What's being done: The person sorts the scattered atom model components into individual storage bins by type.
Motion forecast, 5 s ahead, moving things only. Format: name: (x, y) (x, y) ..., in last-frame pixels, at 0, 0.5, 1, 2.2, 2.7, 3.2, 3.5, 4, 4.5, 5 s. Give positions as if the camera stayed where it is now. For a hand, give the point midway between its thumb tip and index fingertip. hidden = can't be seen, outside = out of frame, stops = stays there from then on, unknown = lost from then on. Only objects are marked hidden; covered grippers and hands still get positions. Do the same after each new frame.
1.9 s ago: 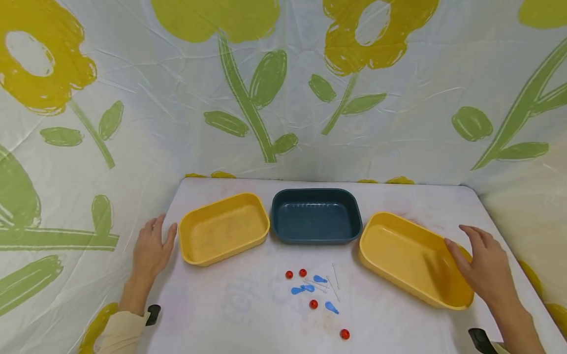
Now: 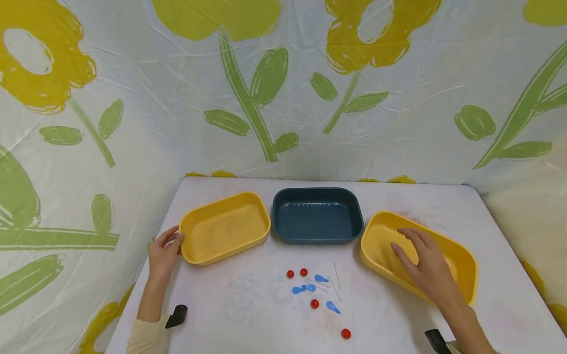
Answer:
blue teardrop-shaped model piece: (321, 278) (321, 278) (321, 278) (321, 278) (318, 277) (310, 262) (305, 250) (293, 237) (277, 224) (264, 218)
right hand: (404, 241) (379, 244) (359, 250) (326, 277) (327, 278) (320, 264) (316, 253) (304, 240) (287, 227) (275, 220)

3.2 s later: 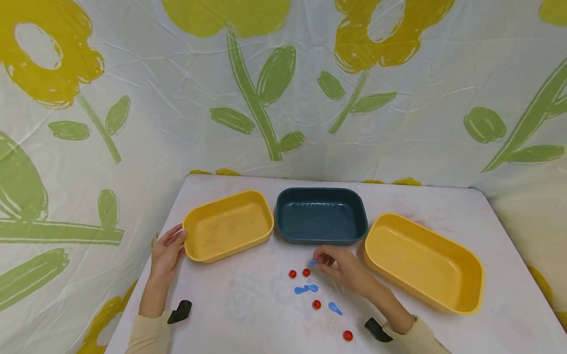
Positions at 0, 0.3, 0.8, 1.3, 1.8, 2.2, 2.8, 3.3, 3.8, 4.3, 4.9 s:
blue teardrop-shaped model piece: (314, 263) (308, 250) (297, 236) (281, 224) (268, 217) (258, 212) (243, 217) (236, 225) (236, 234) (240, 239) (243, 239)
right hand: (324, 265) (319, 253) (308, 240) (291, 227) (279, 219) (269, 215) (254, 219) (247, 226) (247, 233) (249, 238) (251, 228)

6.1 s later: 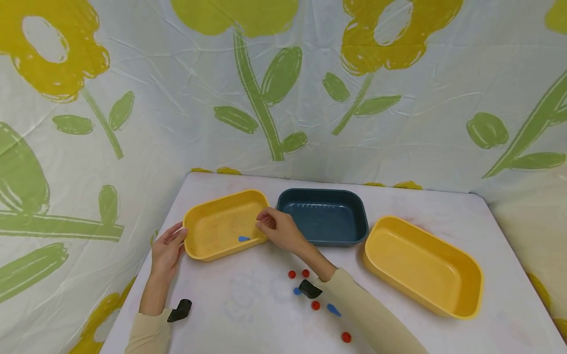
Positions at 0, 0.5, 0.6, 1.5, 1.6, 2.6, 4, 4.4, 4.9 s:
blue teardrop-shaped model piece: (297, 291) (297, 291) (297, 291) (297, 291) (297, 291) (297, 291) (294, 290) (291, 281) (284, 265)
right hand: (267, 223) (278, 231) (281, 233) (295, 256) (296, 260) (305, 288) (304, 291) (303, 282) (294, 268)

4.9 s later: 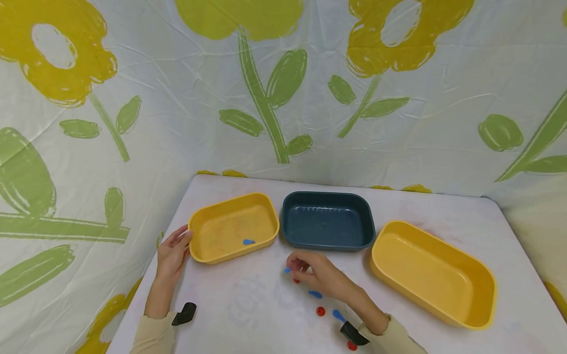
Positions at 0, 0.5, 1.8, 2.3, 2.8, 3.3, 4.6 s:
blue teardrop-shaped model piece: (288, 269) (278, 256) (256, 229) (252, 225) (251, 222) (247, 222) (247, 229)
right hand: (299, 272) (288, 258) (266, 232) (262, 226) (261, 223) (257, 223) (256, 228)

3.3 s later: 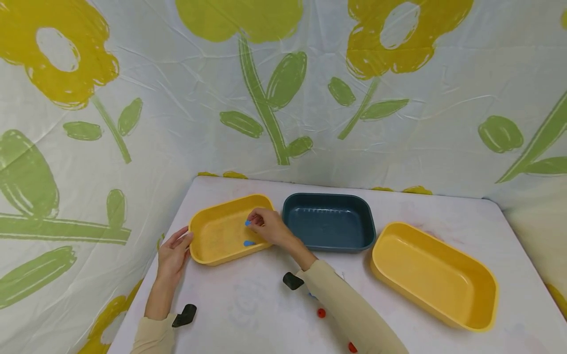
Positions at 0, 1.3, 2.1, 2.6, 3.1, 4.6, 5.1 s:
right hand: (258, 224) (257, 229) (258, 226) (263, 227) (269, 230) (302, 254) (313, 267)

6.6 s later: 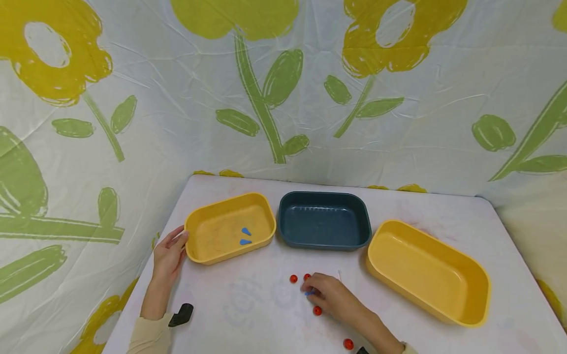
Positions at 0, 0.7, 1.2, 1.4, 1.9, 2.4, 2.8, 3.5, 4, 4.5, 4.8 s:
blue teardrop-shaped model piece: (309, 292) (308, 292) (308, 292) (308, 289) (302, 280) (297, 271) (293, 261) (283, 248) (274, 237) (264, 229) (260, 226)
right hand: (314, 295) (314, 298) (313, 297) (312, 293) (308, 284) (305, 269) (300, 259) (291, 244) (283, 231) (274, 223) (269, 221)

